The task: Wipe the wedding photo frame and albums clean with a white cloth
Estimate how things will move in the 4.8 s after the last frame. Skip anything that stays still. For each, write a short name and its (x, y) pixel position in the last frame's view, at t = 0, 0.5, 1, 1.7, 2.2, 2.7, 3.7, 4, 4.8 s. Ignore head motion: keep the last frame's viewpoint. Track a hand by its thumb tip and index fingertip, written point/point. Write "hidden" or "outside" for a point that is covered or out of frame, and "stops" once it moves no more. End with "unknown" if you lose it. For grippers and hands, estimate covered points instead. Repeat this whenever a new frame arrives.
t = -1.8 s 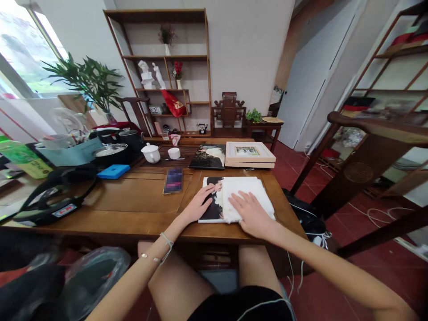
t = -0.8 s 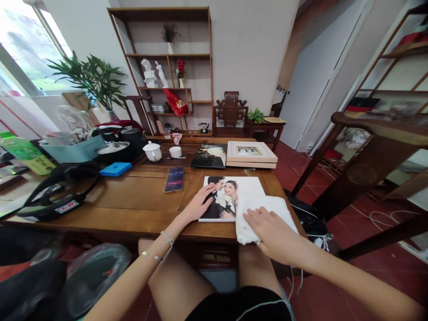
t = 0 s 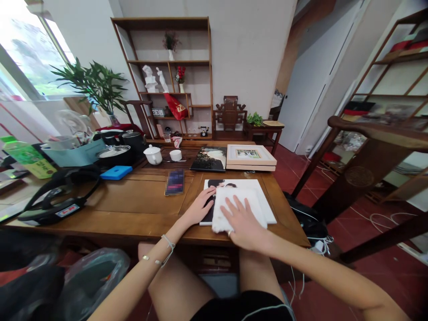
white cloth: (239, 208) (248, 188) (226, 223) (223, 184) (243, 182) (234, 185) (237, 202) (238, 210) (244, 212)
right hand: (229, 233)/(220, 209) (237, 199)/(233, 186) (211, 245)/(206, 219) (211, 184)/(214, 188) (234, 186)/(231, 181) (228, 201)/(220, 188) (233, 223)/(220, 204) (234, 230)/(219, 211) (243, 232)/(226, 211)

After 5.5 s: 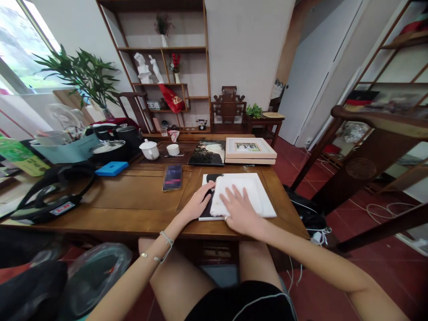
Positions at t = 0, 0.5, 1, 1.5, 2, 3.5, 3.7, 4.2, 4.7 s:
white cloth: (236, 198) (244, 182) (228, 222) (222, 178) (252, 180) (219, 197) (238, 210) (264, 193) (266, 194)
white wedding photo frame with yellow stand: (236, 195) (236, 195) (236, 195) (236, 195) (236, 195) (236, 195) (236, 194) (229, 197) (210, 188)
left hand: (211, 195)/(217, 184) (211, 194)/(217, 185) (211, 195)/(216, 185) (211, 194)/(218, 188) (211, 194)/(218, 187) (191, 179)/(192, 175) (200, 183)/(195, 178) (196, 184)/(187, 173) (184, 171)/(173, 161)
right hand: (223, 220)/(218, 199) (231, 192)/(230, 181) (212, 235)/(207, 215) (210, 179)/(211, 177) (243, 180)/(242, 176) (222, 218)/(204, 202) (254, 227)/(232, 216) (261, 221)/(253, 193) (229, 213)/(216, 195)

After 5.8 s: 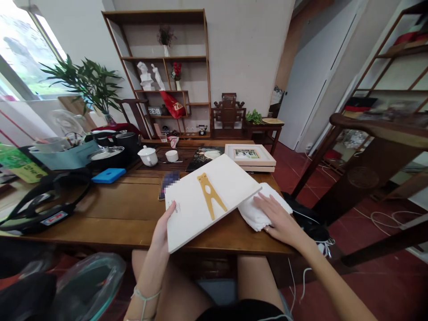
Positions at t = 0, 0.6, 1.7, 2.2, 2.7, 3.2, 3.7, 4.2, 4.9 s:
white cloth: (263, 206) (295, 197) (261, 201) (258, 200) (253, 191) (253, 190) (266, 187) (254, 190) (265, 221)
white wedding photo frame with yellow stand: (210, 198) (226, 205) (229, 206) stops
left hand: (178, 205)/(185, 201) (201, 198)/(206, 197) (212, 208)/(203, 192) (211, 208)/(205, 194) (212, 205)/(214, 195) stops
right hand: (267, 222)/(253, 202) (309, 195)/(296, 190) (277, 196)/(266, 191) (272, 194)/(262, 191) (266, 184)/(258, 182) (267, 185)/(258, 182) (278, 180)/(272, 178) (255, 202)/(242, 192) (261, 236)/(247, 226)

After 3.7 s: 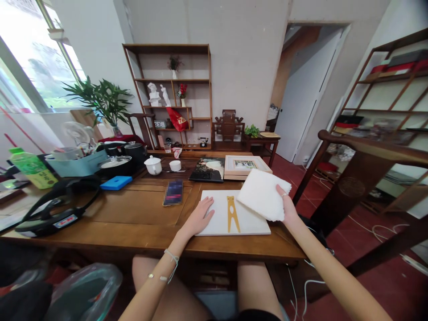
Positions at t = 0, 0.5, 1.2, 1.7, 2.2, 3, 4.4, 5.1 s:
white cloth: (263, 194) (252, 197) (262, 224) (255, 201) (255, 200) (246, 199) (224, 231) (216, 189)
right hand: (274, 188)/(269, 186) (253, 208)/(241, 199) (259, 239)/(246, 230) (249, 218)/(238, 201) (248, 210)/(238, 195) (237, 209)/(230, 194) (207, 240)/(209, 228) (209, 196)/(209, 193)

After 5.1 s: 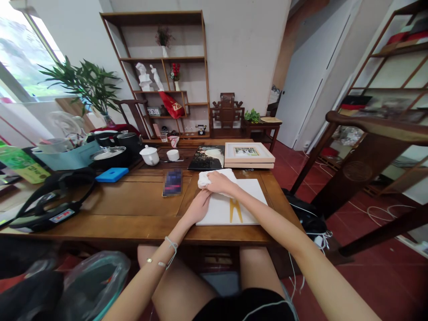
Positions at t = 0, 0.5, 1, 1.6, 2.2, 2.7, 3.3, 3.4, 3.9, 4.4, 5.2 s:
white cloth: (217, 178) (258, 183) (259, 203) (268, 219) (260, 183) (262, 200) (265, 219) (264, 213) (252, 181) (257, 199) (240, 204)
right hand: (209, 186)/(209, 182) (252, 196)/(243, 184) (251, 213)/(241, 195) (267, 235)/(245, 214) (257, 195)/(248, 182) (257, 209)/(245, 193) (254, 238)/(242, 212) (256, 233)/(242, 209) (243, 193)/(237, 182) (247, 209)/(237, 194) (237, 217)/(224, 201)

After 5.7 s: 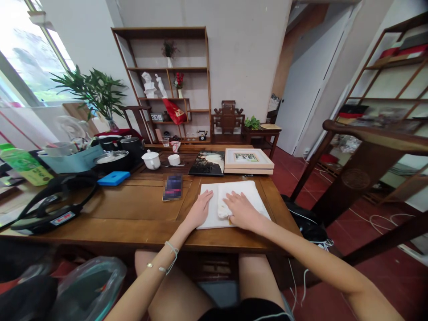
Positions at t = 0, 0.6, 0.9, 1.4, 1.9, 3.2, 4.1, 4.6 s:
white cloth: (241, 199) (239, 187) (237, 215) (234, 183) (225, 227) (256, 195) (254, 187) (261, 215)
right hand: (232, 218)/(223, 205) (231, 198)/(225, 190) (227, 235)/(219, 221) (227, 191)/(222, 185) (209, 244)/(208, 228) (248, 202)/(241, 196) (243, 186)/(242, 182) (253, 228)/(241, 212)

